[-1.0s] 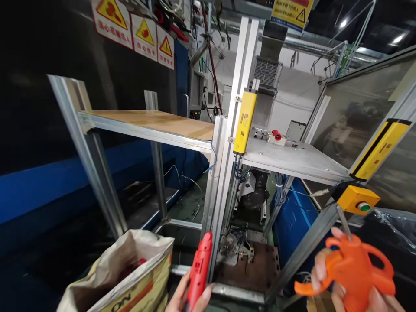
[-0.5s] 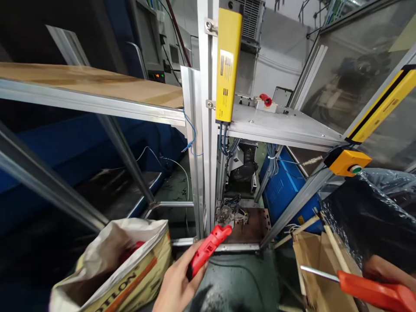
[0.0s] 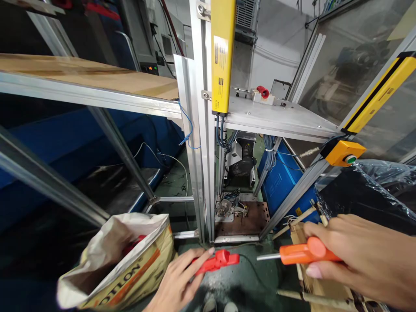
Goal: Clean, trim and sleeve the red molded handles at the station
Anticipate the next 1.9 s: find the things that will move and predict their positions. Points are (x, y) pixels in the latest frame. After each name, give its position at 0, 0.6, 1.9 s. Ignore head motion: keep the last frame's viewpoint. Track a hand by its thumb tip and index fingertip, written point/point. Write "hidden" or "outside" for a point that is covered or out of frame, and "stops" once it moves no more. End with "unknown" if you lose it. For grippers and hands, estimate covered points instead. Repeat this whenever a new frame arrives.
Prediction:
red molded handle with black grip: (214, 262) (210, 262) (216, 249)
orange air blow gun: (309, 252) (284, 233) (276, 254)
left hand: (200, 269)/(212, 251) (206, 279)/(203, 256) (211, 260)/(211, 240)
right hand: (316, 268)/(310, 257) (286, 255)/(287, 242) (283, 256)/(286, 243)

